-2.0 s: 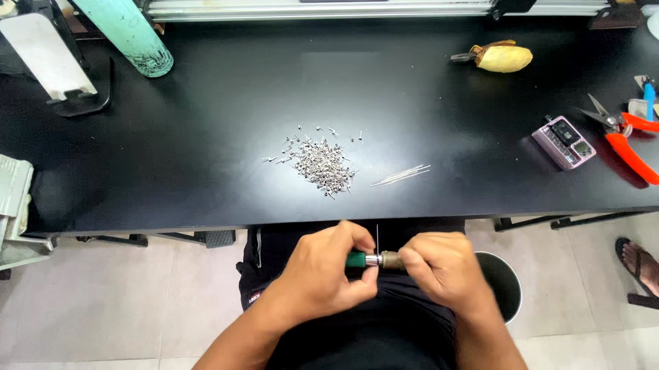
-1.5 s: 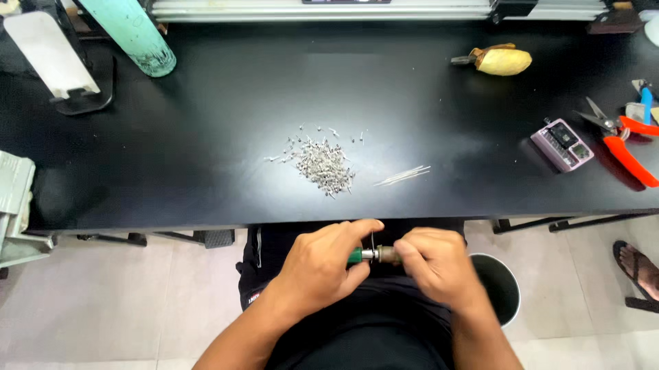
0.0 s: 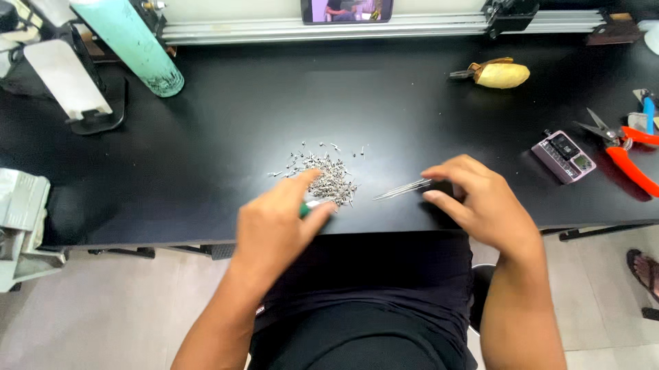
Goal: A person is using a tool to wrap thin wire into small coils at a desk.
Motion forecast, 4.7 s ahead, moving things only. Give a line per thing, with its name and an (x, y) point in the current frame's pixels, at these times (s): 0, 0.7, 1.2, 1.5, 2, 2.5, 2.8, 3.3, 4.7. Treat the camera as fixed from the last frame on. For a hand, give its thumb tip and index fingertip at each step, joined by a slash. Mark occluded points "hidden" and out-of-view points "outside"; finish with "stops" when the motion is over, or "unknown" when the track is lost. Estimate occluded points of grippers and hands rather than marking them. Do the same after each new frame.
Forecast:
green-handled mandrel tool with thin metal rod: (308, 208) (363, 272) (362, 276) (358, 261) (357, 274) (362, 273) (363, 270) (364, 274) (351, 255)
green-handled winding tool with brass head: hidden hidden hidden (408, 259) (390, 274) (387, 273) (387, 266) (390, 274) hidden
thin wire piece: hidden (399, 238) (387, 254) (368, 239) (378, 292) (372, 282) (371, 279) (373, 278) hidden
left hand: (332, 205)/(317, 173) (377, 274)/(386, 263) (376, 283)/(387, 271) (369, 271)/(371, 252) (368, 284)/(371, 264) (361, 273)/(376, 263) (360, 270)/(365, 266) (363, 274)/(373, 270) (371, 256)/(376, 242)
right hand: (428, 196)/(423, 180) (414, 221)/(414, 228) (405, 248)/(391, 234) (404, 269)/(405, 256) (396, 286)/(388, 273) (394, 279)/(387, 273) (396, 270)/(384, 255) (390, 285)/(383, 270) (409, 183)/(405, 170)

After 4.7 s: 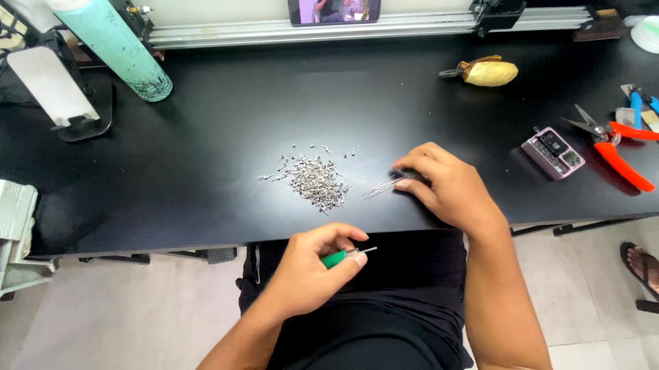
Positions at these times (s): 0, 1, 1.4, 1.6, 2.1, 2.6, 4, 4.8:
green-handled mandrel tool with thin metal rod: (341, 257) (353, 282) (345, 266) (347, 267) (354, 277) (353, 275) (307, 217) (354, 263)
green-handled winding tool with brass head: hidden hidden (399, 258) (395, 262) (388, 275) (384, 273) (454, 190) (446, 185)
thin wire piece: hidden (380, 266) (356, 243) (358, 245) (368, 266) (365, 274) hidden hidden
left hand: (361, 257)/(366, 244) (371, 289)/(380, 274) (357, 275)/(360, 255) (360, 276)/(361, 255) (367, 293)/(363, 258) (356, 275)/(371, 261) (327, 217)/(317, 187) (369, 265)/(376, 254)
right hand: (398, 183)/(395, 170) (396, 239)/(393, 250) (400, 265)/(392, 244) (398, 269)/(394, 261) (394, 255)/(403, 290) (387, 255)/(388, 285) (428, 194)/(421, 174) (425, 179)/(425, 191)

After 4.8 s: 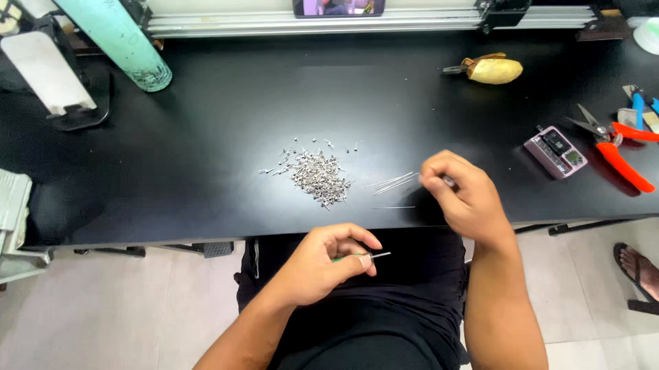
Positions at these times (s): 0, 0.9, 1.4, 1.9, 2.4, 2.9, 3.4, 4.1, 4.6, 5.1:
green-handled mandrel tool with thin metal rod: (355, 258) (355, 264) (354, 273) (358, 273) (353, 273) (356, 276) (329, 238) (303, 202) (307, 200) (311, 218)
green-handled winding tool with brass head: (449, 182) (410, 261) (388, 273) (384, 270) (386, 272) (387, 275) (452, 210) hidden hidden (422, 177)
thin wire piece: hidden (370, 240) (375, 256) (368, 283) (370, 281) (372, 276) hidden hidden hidden hidden
left hand: (370, 260)/(377, 250) (367, 274)/(373, 255) (368, 282)/(377, 265) (357, 278)/(366, 269) (359, 279)/(377, 262) (361, 285)/(378, 251) (351, 246)/(344, 201) (328, 205)/(322, 178) (329, 202)/(325, 179) (332, 222)/(330, 199)
right hand: (428, 175)/(428, 188) (404, 270)/(405, 255) (405, 284)/(396, 287) (389, 295)/(382, 271) (389, 280)/(382, 269) (389, 262)/(408, 284) (434, 211)/(419, 194) (399, 172)/(404, 174) (406, 177)/(406, 178) (405, 187)/(406, 174)

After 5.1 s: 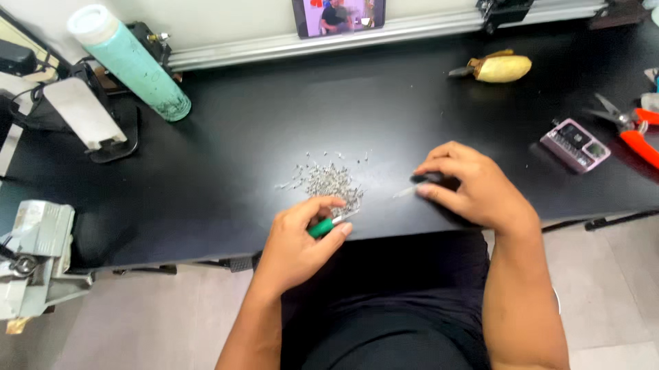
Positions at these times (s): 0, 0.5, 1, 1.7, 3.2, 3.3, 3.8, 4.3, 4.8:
green-handled mandrel tool with thin metal rod: (326, 225) (329, 226) (341, 237) (375, 282) (381, 281) (379, 279) (379, 279) (372, 274) (362, 258)
green-handled winding tool with brass head: (435, 179) (438, 180) hidden hidden (411, 279) (403, 272) (402, 278) (401, 271) (447, 228)
thin wire piece: hidden hidden hidden (405, 269) (387, 265) (386, 286) (385, 285) (387, 269) (379, 251)
left hand: (347, 229)/(344, 206) (346, 229)/(346, 207) (358, 239)/(360, 218) (394, 290)/(406, 275) (377, 280)/(395, 269) (372, 277)/(385, 269) (373, 274)/(388, 266) (375, 278)/(387, 241) (377, 267)/(371, 212)
right hand: (418, 189)/(419, 176) (417, 184)/(418, 177) (420, 181)/(426, 185) (417, 246)/(419, 254) (412, 255)/(422, 290) (408, 275)/(397, 253) (405, 285)/(397, 274) (408, 264)/(404, 270) (440, 241)/(428, 208)

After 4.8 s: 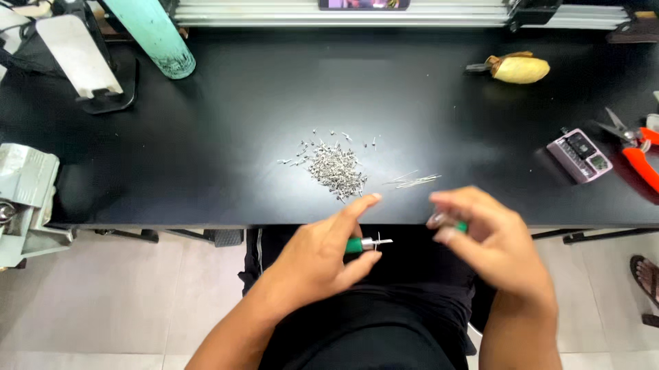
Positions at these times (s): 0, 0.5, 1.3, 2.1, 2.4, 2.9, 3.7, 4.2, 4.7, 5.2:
green-handled mandrel tool with thin metal rod: (360, 245) (308, 193) (371, 267) (359, 257) (362, 265) (372, 270) (368, 263) (365, 263) (344, 229) (298, 210)
green-handled winding tool with brass head: (449, 223) hidden hidden (407, 253) (395, 265) (400, 269) (396, 260) (393, 262) (469, 180) hidden
thin wire piece: hidden hidden (397, 262) (374, 238) (383, 245) (381, 259) (379, 263) (380, 260) hidden hidden
left hand: (374, 256)/(375, 199) (340, 189)/(323, 163) (390, 275)/(399, 260) (372, 264)/(378, 245) (377, 274)/(388, 255) (369, 271)/(388, 260) (365, 264)/(385, 253) (368, 272)/(383, 227) (368, 237)/(357, 186) (323, 204)/(319, 178)
right hand: (440, 235)/(431, 201) (416, 174)/(418, 175) (408, 243)/(406, 244) (416, 260)/(409, 257) (411, 280)/(403, 284) (406, 251)/(420, 285) (403, 243)/(388, 264) (397, 256)/(390, 271) (448, 183)/(436, 166) (424, 166)/(428, 170)

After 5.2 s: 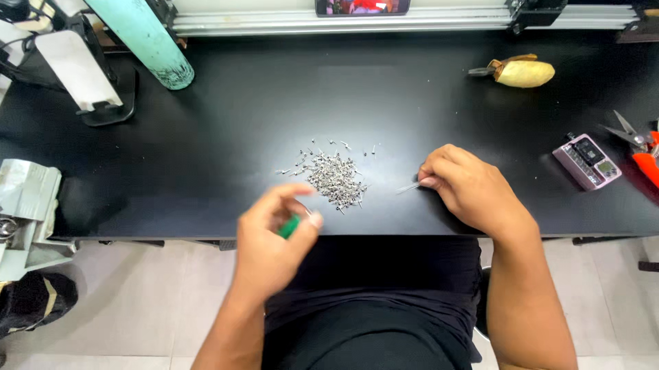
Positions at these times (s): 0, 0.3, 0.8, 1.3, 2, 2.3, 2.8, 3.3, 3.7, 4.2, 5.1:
green-handled mandrel tool with thin metal rod: (292, 225) (356, 275) (362, 285) (355, 270) (367, 278) (362, 276) (368, 276) (362, 276) (335, 236) (335, 248) (364, 268)
green-handled winding tool with brass head: hidden hidden hidden (408, 265) (394, 275) (393, 275) (393, 272) (390, 272) (468, 198) (453, 216) (424, 250)
thin wire piece: hidden hidden (387, 278) (367, 248) (374, 267) (375, 268) (376, 275) (376, 273) hidden hidden hidden
left hand: (318, 219)/(314, 193) (374, 280)/(383, 264) (380, 293)/(392, 281) (369, 278)/(371, 257) (361, 278)/(382, 267) (363, 275)/(379, 249) (361, 274)/(379, 263) (365, 284)/(379, 238) (358, 242)/(351, 196) (356, 245)/(360, 230) (374, 278)/(382, 256)
right hand: (422, 178)/(427, 181) (424, 208)/(423, 219) (398, 253)/(397, 263) (410, 276)/(408, 265) (402, 259)/(413, 285) (404, 262)/(397, 278) (403, 256)/(392, 274) (395, 263)/(391, 284) (455, 203)/(440, 183) (433, 177)/(430, 181) (423, 261)/(408, 231)

